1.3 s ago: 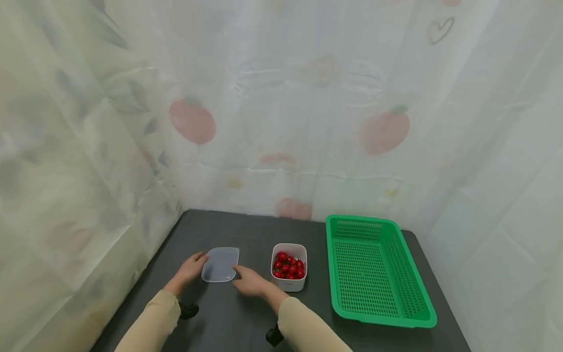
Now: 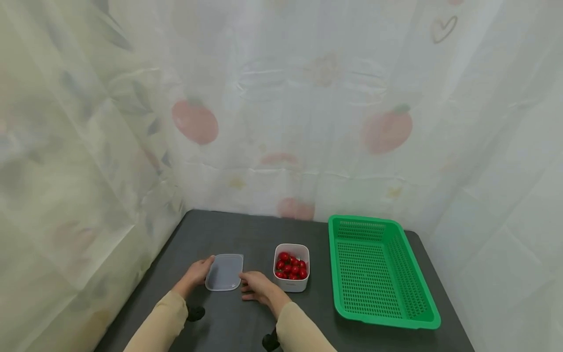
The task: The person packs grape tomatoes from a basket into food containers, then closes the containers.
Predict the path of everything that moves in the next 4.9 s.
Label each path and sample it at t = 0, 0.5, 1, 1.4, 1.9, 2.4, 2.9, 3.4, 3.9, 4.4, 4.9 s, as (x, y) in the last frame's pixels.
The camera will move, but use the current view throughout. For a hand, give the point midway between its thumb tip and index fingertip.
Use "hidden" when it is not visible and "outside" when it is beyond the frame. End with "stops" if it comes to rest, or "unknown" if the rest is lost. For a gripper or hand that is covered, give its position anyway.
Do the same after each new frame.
translucent square plastic lid: (224, 272) (224, 270) (235, 239) (262, 231) (286, 240) (291, 252) (291, 259) stops
left hand: (203, 261) (202, 257) (210, 232) (236, 231) (260, 242) (267, 263) (269, 274) (266, 266) (270, 260) stops
right hand: (231, 278) (228, 274) (240, 245) (270, 235) (292, 243) (299, 258) (300, 266) stops

